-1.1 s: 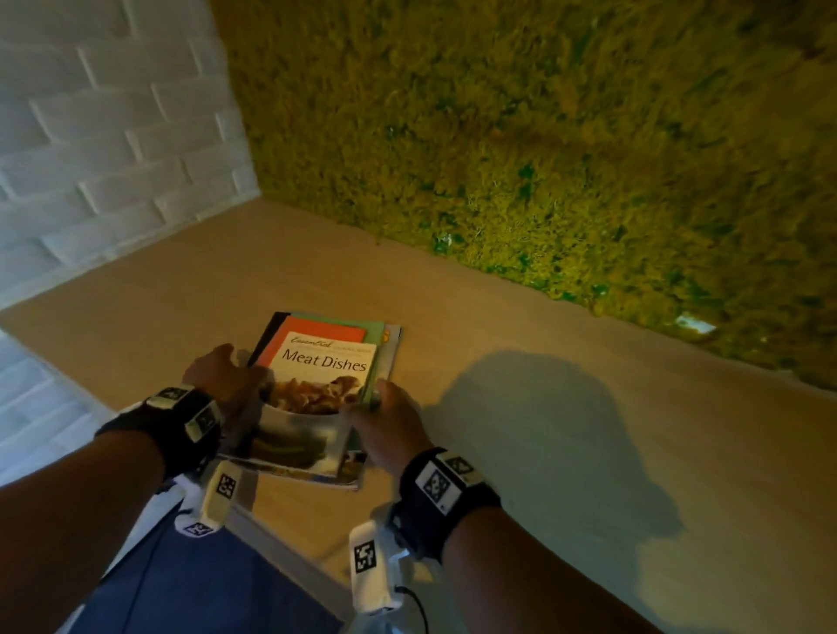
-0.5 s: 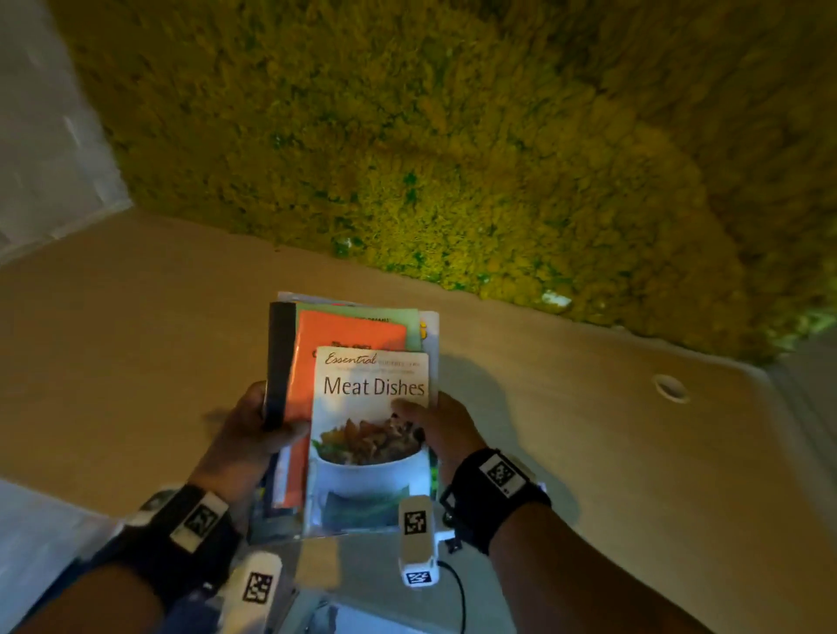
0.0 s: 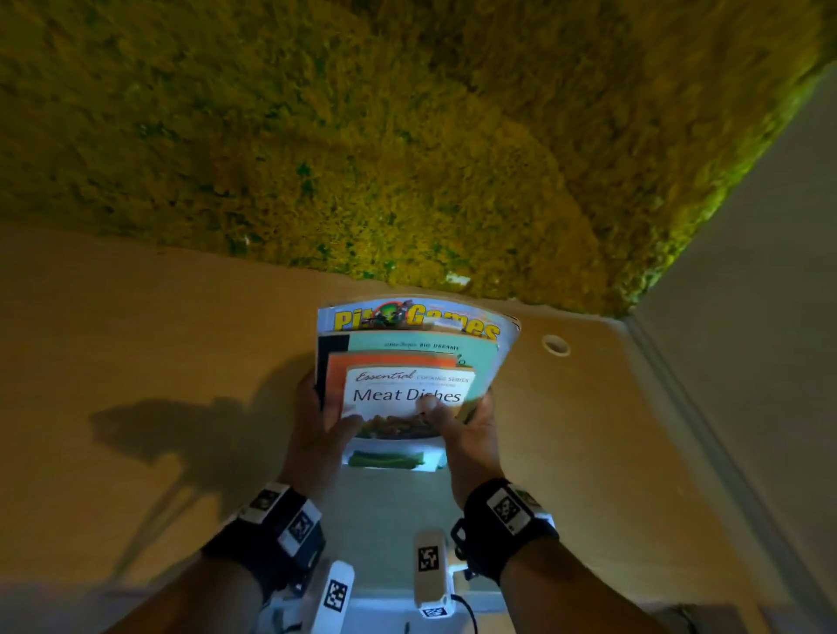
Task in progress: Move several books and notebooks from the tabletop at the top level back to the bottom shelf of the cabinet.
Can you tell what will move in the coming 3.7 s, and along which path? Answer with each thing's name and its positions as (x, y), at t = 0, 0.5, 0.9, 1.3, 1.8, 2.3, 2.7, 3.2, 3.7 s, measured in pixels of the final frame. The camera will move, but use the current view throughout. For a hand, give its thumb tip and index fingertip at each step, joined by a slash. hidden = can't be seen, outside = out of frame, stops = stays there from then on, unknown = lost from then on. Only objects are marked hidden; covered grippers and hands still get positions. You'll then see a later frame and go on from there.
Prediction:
stack of books with Meat Dishes cookbook: (403, 390) (411, 389) (440, 442) outside outside (459, 540) (455, 539) (454, 555) (455, 551)
left hand: (365, 413)/(337, 367) (353, 411)/(346, 384) (376, 468)/(376, 433) outside outside (433, 537)/(438, 517) (453, 588)/(447, 538) (448, 602)/(442, 553) (448, 597)/(446, 550)
right hand: (424, 404)/(449, 380) (428, 439)/(436, 417) (468, 491)/(472, 478) outside outside (488, 554)/(490, 544) (472, 572)/(474, 556) (468, 603)/(473, 558) (465, 595)/(472, 550)

